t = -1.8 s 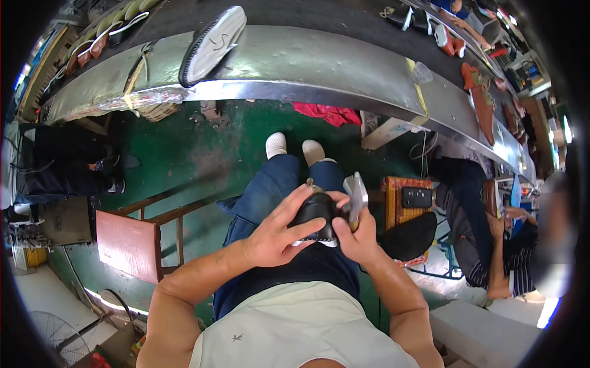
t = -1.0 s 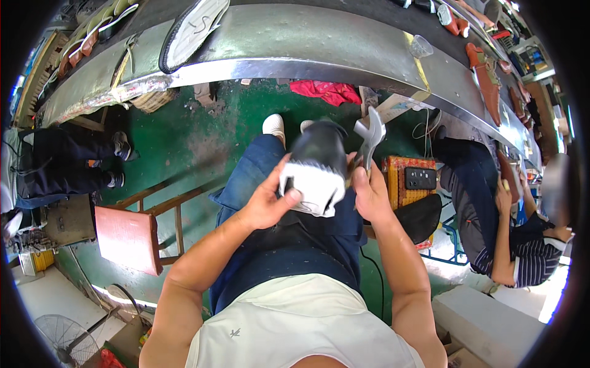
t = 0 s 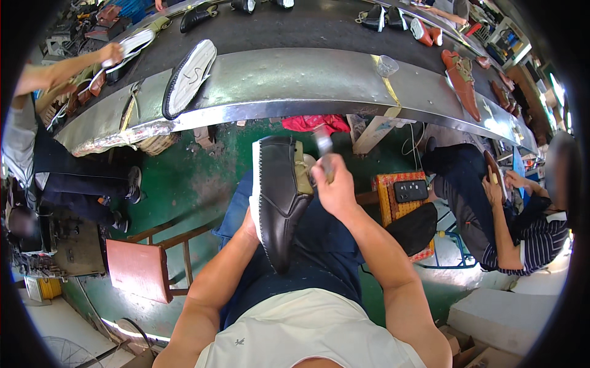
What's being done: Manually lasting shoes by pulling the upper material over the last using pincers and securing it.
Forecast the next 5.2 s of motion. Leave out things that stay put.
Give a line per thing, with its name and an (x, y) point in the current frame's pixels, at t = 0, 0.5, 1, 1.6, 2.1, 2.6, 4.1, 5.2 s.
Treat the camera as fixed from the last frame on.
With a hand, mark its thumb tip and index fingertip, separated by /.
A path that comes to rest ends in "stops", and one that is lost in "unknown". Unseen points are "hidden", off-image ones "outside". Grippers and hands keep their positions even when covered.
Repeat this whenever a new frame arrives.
metal lasting pincers with yellowish handles: (325, 156) (346, 210) (325, 227) (319, 236) (327, 213) (323, 201) (335, 226) (318, 218)
black leather shoe on a last: (279, 198) (301, 212) (311, 217) (307, 208) (305, 207) (307, 204) (313, 210) (303, 207)
left hand: (272, 180)/(293, 175) (284, 202)/(283, 212) (304, 243)/(286, 210) (282, 212)/(283, 207) (298, 223)/(298, 201) (302, 224)/(303, 201) (301, 215)/(295, 200) (294, 195)/(295, 188)
right hand: (316, 167)/(323, 161) (341, 230)/(341, 223) (346, 238)/(338, 218) (329, 251)/(327, 233) (336, 227)/(339, 226) (326, 207)/(332, 204) (344, 245)/(343, 224) (322, 233)/(323, 228)

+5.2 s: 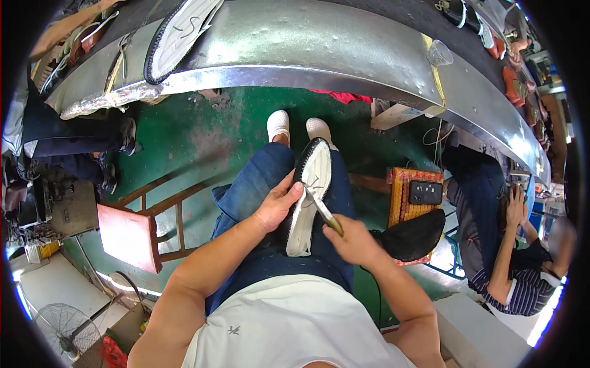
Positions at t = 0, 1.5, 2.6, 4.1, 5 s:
metal lasting pincers with yellowish handles: (324, 212) (324, 231) (326, 255) (328, 242) (328, 242)
black leather shoe on a last: (310, 196) (313, 205) (319, 203) (305, 132) (371, 70)
left hand: (301, 182)/(304, 169) (324, 191)/(319, 181) (315, 217)/(299, 183) (261, 106)/(333, 109) (329, 7)/(359, 30)
right hand: (325, 231)/(328, 223) (338, 249)/(338, 225) (335, 269)/(337, 269) (322, 210)/(363, 156) (329, 146)/(367, 25)

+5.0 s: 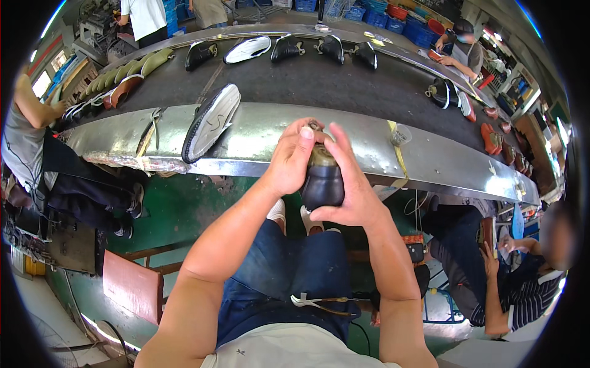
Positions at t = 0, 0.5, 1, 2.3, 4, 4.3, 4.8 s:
metal lasting pincers with yellowish handles: (318, 303) (318, 303) (318, 303) (341, 295) (297, 249) (298, 255) (334, 251)
black leather shoe on a last: (322, 170) (321, 176) (344, 73) (347, 91) stops
black leather shoe on a last: (211, 122) (211, 122) (220, 120) (298, 266) (279, 266) (279, 266) (292, 271)
left hand: (307, 130)/(327, 139) (335, 140)/(338, 155) (209, 134)/(193, 125) (321, 236)/(319, 224) (266, 231)/(274, 214) (275, 231)/(279, 220) (294, 290)/(295, 254)
right hand: (309, 214)/(327, 140) (316, 202)/(352, 166) (345, 91)/(367, 81) (345, 318)/(338, 306) (299, 262)/(302, 255) (303, 273)/(308, 269) (317, 276)/(321, 259)

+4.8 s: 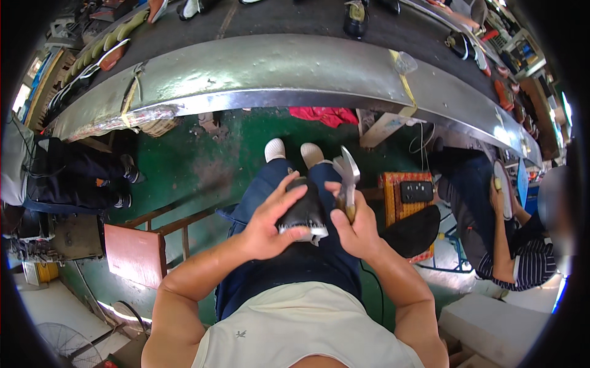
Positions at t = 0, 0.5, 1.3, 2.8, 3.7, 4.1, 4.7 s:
metal lasting pincers with yellowish handles: (348, 184) (358, 247) (332, 188) (322, 227) (333, 193) (326, 223) (363, 221)
black leather shoe on a last: (302, 210) (299, 247) (307, 231) (315, 209) (317, 209) (318, 207) (309, 206)
left hand: (306, 231)/(305, 187) (307, 287)/(312, 260) (318, 258)/(312, 234) (290, 197)/(296, 199) (313, 222)/(316, 197) (301, 238)/(291, 204) (327, 178)/(313, 146)
right hand: (331, 213)/(334, 193) (318, 255)/(327, 233) (314, 214)/(312, 197) (329, 246)/(333, 235) (339, 207)/(343, 204) (332, 233)/(336, 232) (358, 238)/(355, 233)

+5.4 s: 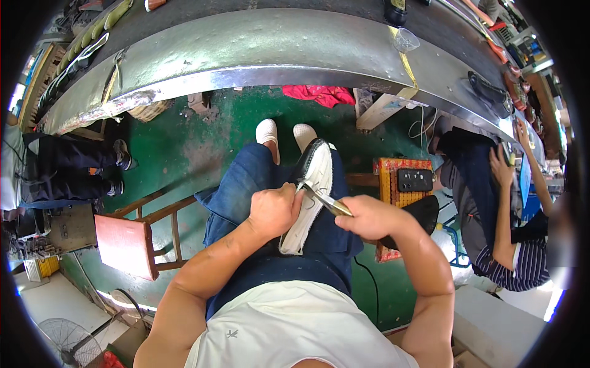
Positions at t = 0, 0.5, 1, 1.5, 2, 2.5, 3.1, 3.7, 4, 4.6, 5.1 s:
metal lasting pincers with yellowish handles: (328, 201) (311, 207) (338, 179) (339, 201) (310, 220) (314, 250) (327, 216) (353, 78) (345, 51) stops
black leather shoe on a last: (395, 11) (395, 11) (395, 11) (395, 11) (395, 11) (395, 11) (395, 11) (395, 11) (395, 11) outside outside
black leather shoe on a last: (308, 195) (297, 191) (302, 196) (298, 197) (297, 196) (302, 198) (300, 196) (273, 36) outside outside outside
left hand: (298, 192)/(289, 195) (295, 177)/(294, 167) (309, 179)/(299, 169) (308, 186)/(298, 173) (306, 183)/(294, 172) (309, 205)/(292, 172) (294, 229)/(274, 191) (240, 57)/(241, 40) outside (276, 6)/outside outside
right hand: (338, 220)/(342, 214) (309, 225)/(307, 224) (344, 197)/(340, 204) (343, 222)/(344, 219) (321, 235)/(322, 221) (329, 260)/(333, 255) (335, 241)/(334, 244) (359, 92)/(375, 80) (409, 38)/(422, 34) (432, 20)/(433, 28) (314, 71)/(335, 17)

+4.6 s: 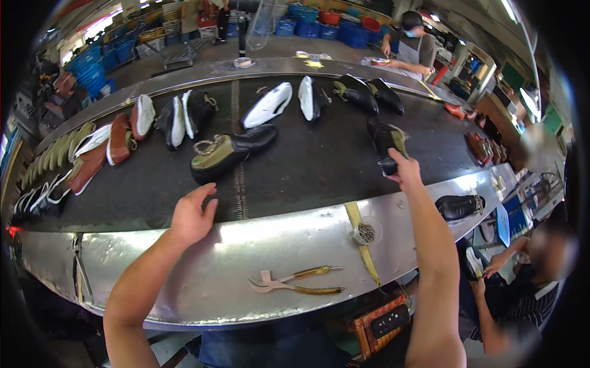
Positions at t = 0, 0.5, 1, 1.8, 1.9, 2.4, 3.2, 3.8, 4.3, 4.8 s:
black leather shoe on a last: (387, 145) (232, 282) outside outside outside outside outside outside (328, 161) (298, 174)
left hand: (217, 206)/(215, 187) (191, 285)/(243, 263) outside outside outside outside outside outside outside (227, 123)/(196, 125)
right hand: (390, 153)/(391, 158) (276, 358)/(285, 317) outside outside outside outside outside outside (308, 147)/(316, 149) (254, 122)/(266, 117)

